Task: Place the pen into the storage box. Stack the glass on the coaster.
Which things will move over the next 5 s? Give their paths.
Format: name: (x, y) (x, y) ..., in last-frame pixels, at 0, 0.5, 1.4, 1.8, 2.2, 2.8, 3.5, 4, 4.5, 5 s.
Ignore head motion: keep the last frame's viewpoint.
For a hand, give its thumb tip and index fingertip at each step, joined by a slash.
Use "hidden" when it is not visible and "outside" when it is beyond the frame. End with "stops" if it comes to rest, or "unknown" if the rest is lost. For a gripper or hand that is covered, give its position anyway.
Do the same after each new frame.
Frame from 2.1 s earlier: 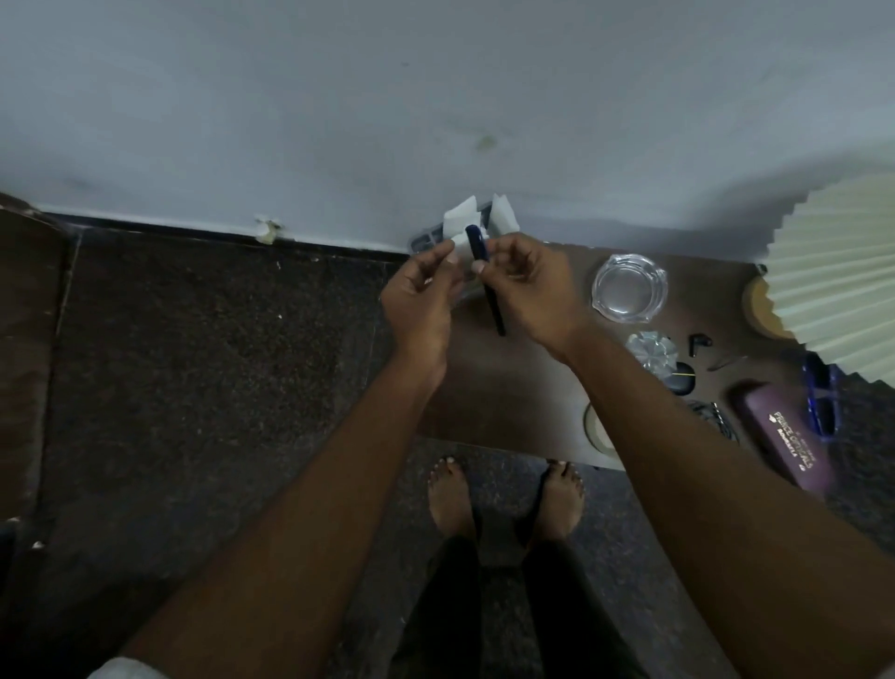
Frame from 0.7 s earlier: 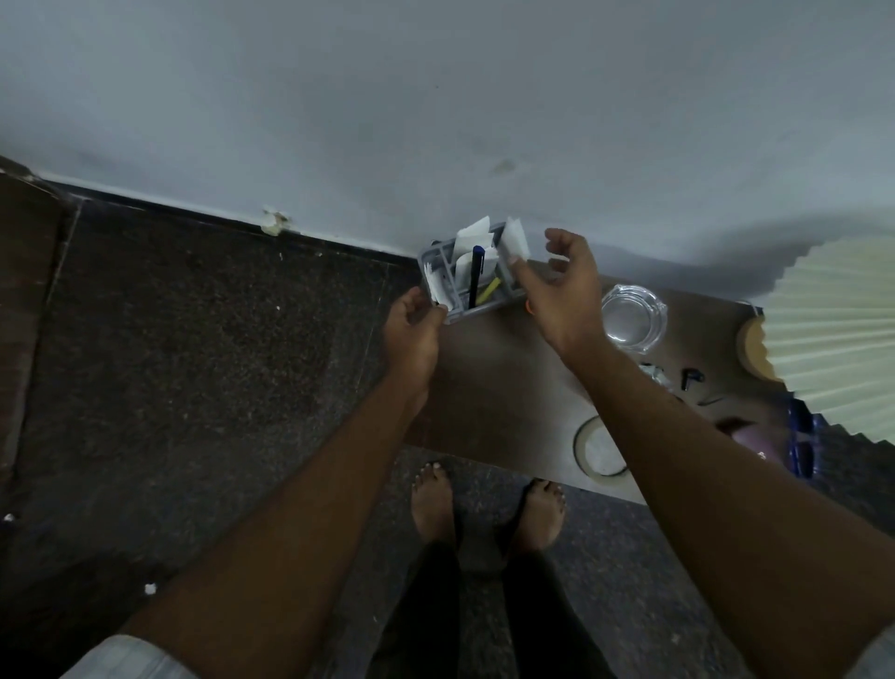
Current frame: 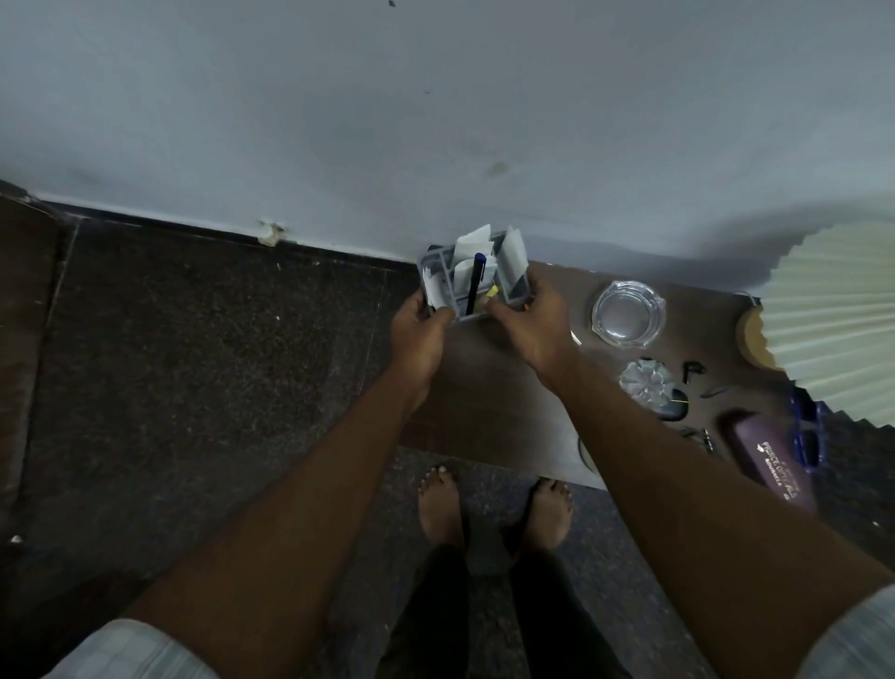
clear drinking glass: (640, 382) (640, 382) (640, 382) (640, 382) (655, 392) (653, 396) (673, 342) (689, 307) (668, 302) (655, 306)
left hand: (450, 312)/(446, 291) (448, 315)/(446, 288) (472, 284)/(471, 260) (612, 350)/(622, 350) (639, 363)/(646, 380) (640, 370)/(652, 376) (660, 356)/(667, 325) (658, 322)/(660, 282) (648, 328)/(650, 281) (636, 328)/(636, 284)
right hand: (484, 298)/(504, 278) (487, 322)/(511, 297) (535, 311)/(576, 289) (657, 336)/(683, 312) (681, 352)/(661, 363) (677, 351)/(647, 377) (675, 340)/(686, 318) (651, 333)/(706, 286) (636, 326)/(678, 285) (629, 329)/(673, 291)

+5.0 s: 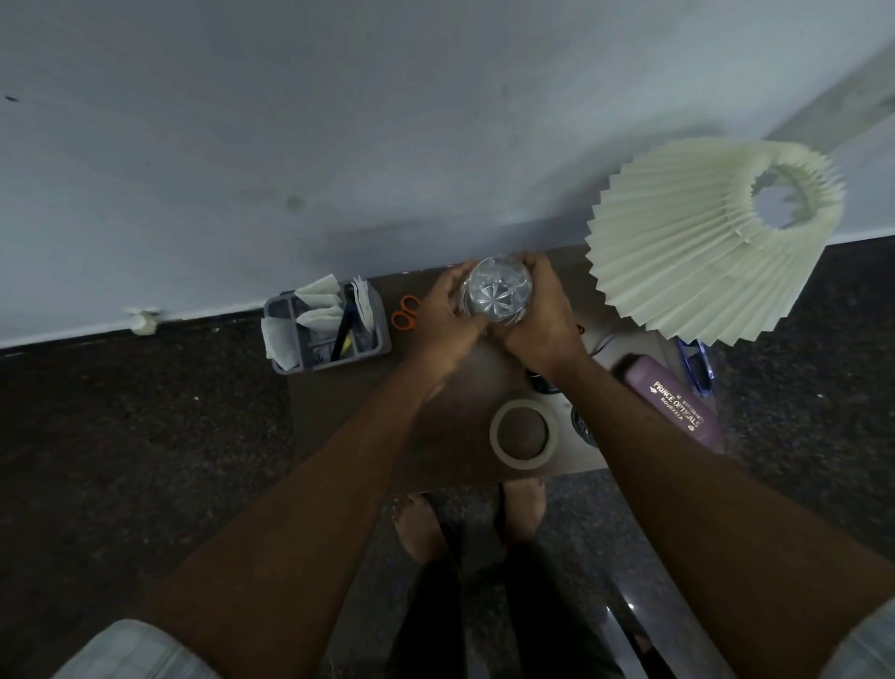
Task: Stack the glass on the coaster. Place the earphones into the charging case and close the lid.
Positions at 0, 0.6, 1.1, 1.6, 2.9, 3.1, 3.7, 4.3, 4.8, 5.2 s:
black earbud charging case: (541, 382) (541, 382) (541, 382) (541, 382) (541, 382) (559, 379) (562, 367) (558, 376) (546, 397) (519, 403)
left hand: (487, 318)/(476, 273) (483, 307)/(487, 293) (471, 291)/(485, 291) (478, 299)/(467, 280) (540, 401)/(539, 389) (555, 386)/(540, 383) (560, 371)/(551, 355) (560, 393)/(550, 362) (542, 426)/(532, 376) (514, 431)/(503, 383)
right hand: (480, 323)/(511, 270) (471, 340)/(497, 288) (511, 290)/(504, 294) (517, 295)/(523, 281) (591, 403)/(601, 386) (579, 383)/(594, 369) (570, 376)/(574, 362) (578, 372)/(579, 366) (564, 373)/(563, 385) (560, 355)/(544, 341)

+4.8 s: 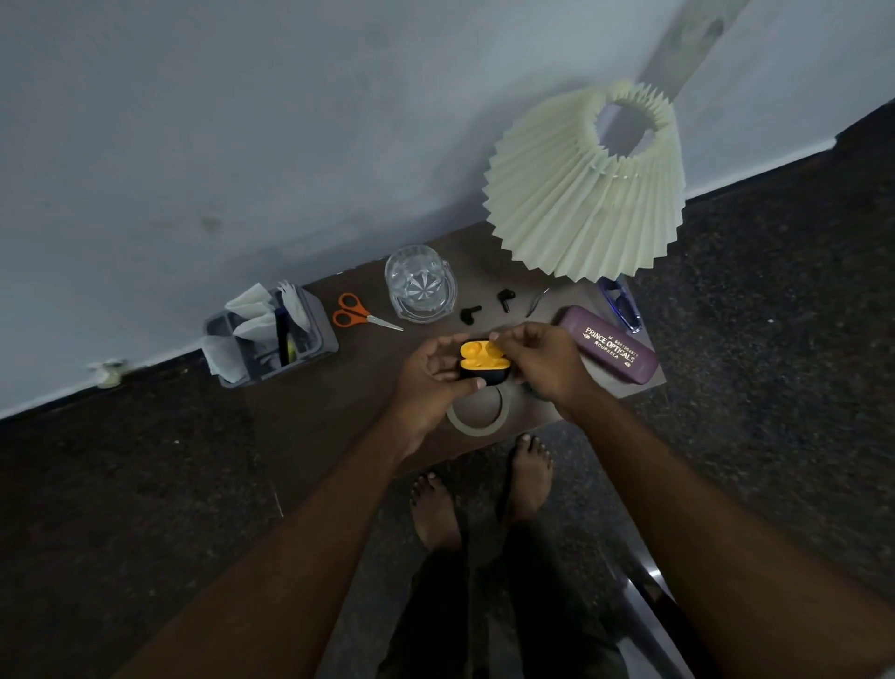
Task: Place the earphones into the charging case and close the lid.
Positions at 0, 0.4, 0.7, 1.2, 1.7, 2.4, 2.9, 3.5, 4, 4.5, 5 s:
black earbud charging case: (484, 360) (464, 372) (459, 371) (465, 368) (472, 348) (476, 350) (478, 355) (478, 349) (477, 341) (477, 347) (477, 352)
black earbud: (468, 314) (468, 314) (469, 313) (469, 317) (479, 334) (473, 357) (469, 360) (469, 353) (468, 345) (470, 349) (472, 356)
black earbud: (505, 297) (505, 297) (505, 297) (505, 297) (505, 297) (505, 297) (505, 296) (506, 296) (500, 296) (494, 334) (497, 349)
left hand: (483, 387)/(468, 343) (461, 399)/(445, 356) (456, 399)/(439, 358) (461, 395)/(445, 354) (480, 376)/(463, 334) (481, 377)/(472, 337) (476, 384)/(461, 344) (478, 377)/(462, 337) (476, 368)/(460, 328) (481, 375)/(464, 334) (481, 382)/(464, 340)
right hand: (496, 334)/(498, 345) (491, 319)/(476, 309) (474, 322)/(468, 316) (472, 324)/(470, 317) (479, 352)/(484, 334) (482, 358)/(482, 344) (505, 306)/(507, 301) (501, 299)/(505, 301) (500, 303)/(499, 290) (497, 345)/(497, 329) (500, 359)/(499, 348)

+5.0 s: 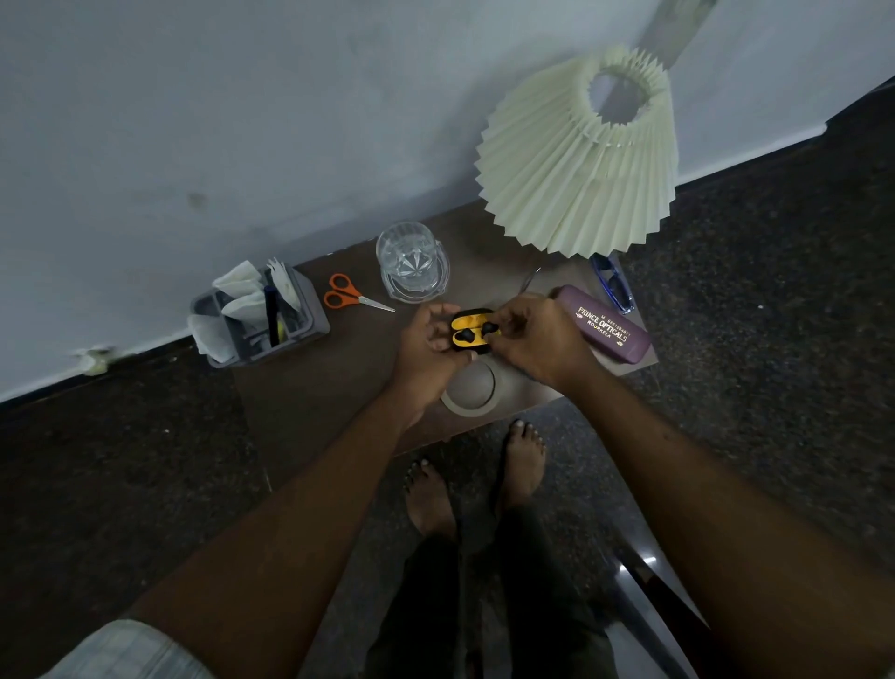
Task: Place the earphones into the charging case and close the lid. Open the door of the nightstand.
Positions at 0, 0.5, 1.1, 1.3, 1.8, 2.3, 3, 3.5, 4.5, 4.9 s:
black earbud charging case: (470, 330) (484, 335) (482, 335) (480, 334) (480, 317) (484, 274) (480, 248) stops
left hand: (474, 360)/(456, 318) (479, 365)/(465, 320) (477, 353)/(466, 321) (475, 349)/(465, 322) (467, 330)/(462, 318) (490, 299)/(487, 273) (503, 274)/(489, 240) (507, 280)/(482, 259) (462, 426)/(463, 408) (472, 492)/(472, 477)
right hand: (492, 337)/(491, 325) (506, 297)/(502, 322) (496, 314)/(488, 320) (497, 314)/(487, 320) (497, 315)/(498, 307) (498, 268)/(496, 260) (500, 253)/(504, 278) (498, 264)/(499, 275) (508, 383)/(512, 364) (538, 459)/(537, 450)

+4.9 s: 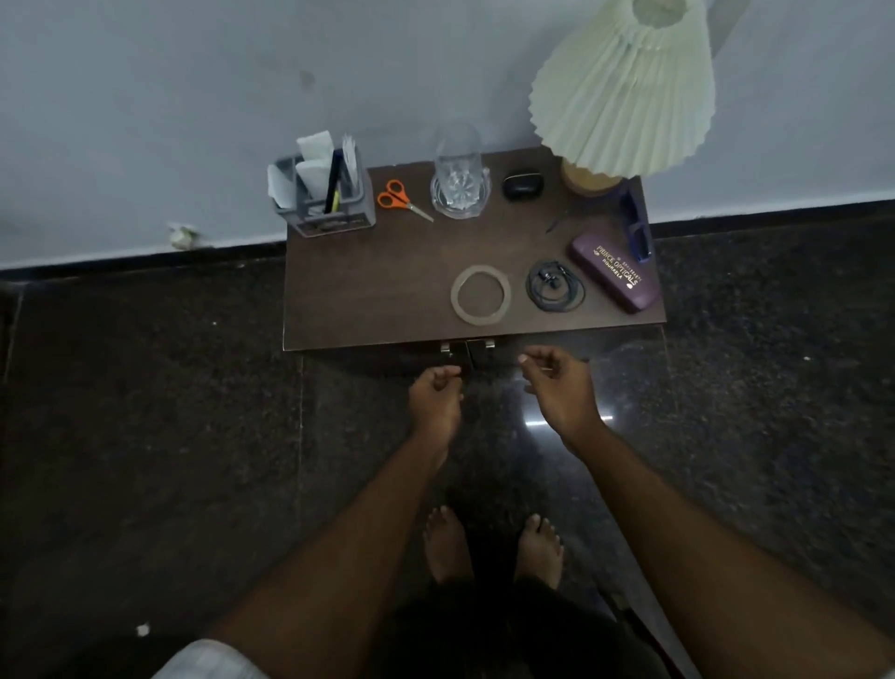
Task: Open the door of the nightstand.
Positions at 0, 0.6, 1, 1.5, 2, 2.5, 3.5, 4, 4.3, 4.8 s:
brown wooden cabinet door: (385, 358) (385, 358) (389, 361) (389, 356) (387, 357) (384, 380) (334, 392) (336, 404) (329, 395) (324, 392)
brown wooden cabinet door: (587, 343) (587, 343) (557, 344) (558, 338) (558, 340) (564, 365) (618, 397) (625, 387) (626, 380) (634, 378)
left hand: (454, 384)/(458, 373) (448, 359)/(445, 354) (446, 360)/(447, 353) (446, 356)/(447, 353) (446, 357)/(451, 365) (450, 415)/(428, 420) (329, 490)/(316, 486) (355, 542)/(337, 515) (353, 538)/(322, 508) (351, 546)/(313, 517)
right hand: (521, 360)/(523, 355) (489, 355)/(490, 359) (485, 358)/(486, 362) (489, 348)/(491, 361) (489, 353)/(489, 365) (487, 411)/(517, 404) (619, 514)/(629, 485) (625, 503)/(645, 490) (614, 511)/(628, 495) (622, 505)/(648, 485)

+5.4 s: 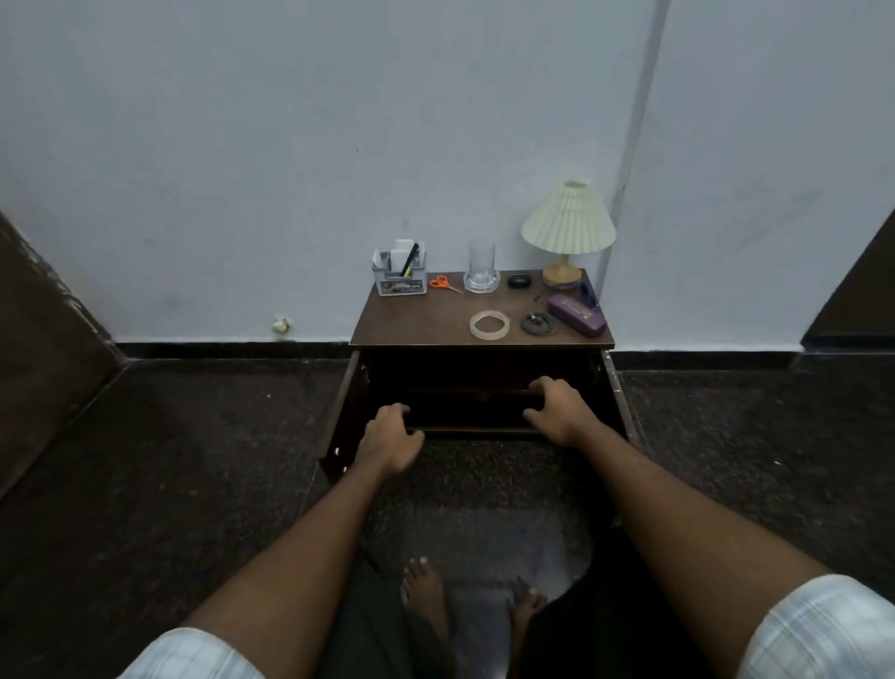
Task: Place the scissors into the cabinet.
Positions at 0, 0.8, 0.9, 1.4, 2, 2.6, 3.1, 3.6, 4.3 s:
orange-handled scissors: (445, 284) (445, 284) (445, 284) (443, 281) (443, 288) (426, 294) (424, 315) (437, 320) (433, 361)
left hand: (421, 431)/(407, 412) (435, 318)/(435, 313) (438, 316)/(436, 309) (431, 311)/(430, 306) (430, 308)/(427, 303) (428, 311)/(428, 308) (415, 315)/(415, 316) (427, 312)/(425, 308) (424, 346)/(424, 348)
right hand: (524, 414)/(533, 389) (455, 302)/(459, 293) (452, 299)/(455, 288) (456, 285)/(451, 284) (450, 295)/(455, 295) (442, 306)/(439, 310) (445, 322)/(440, 323) (462, 319)/(454, 318) (455, 359)/(450, 361)

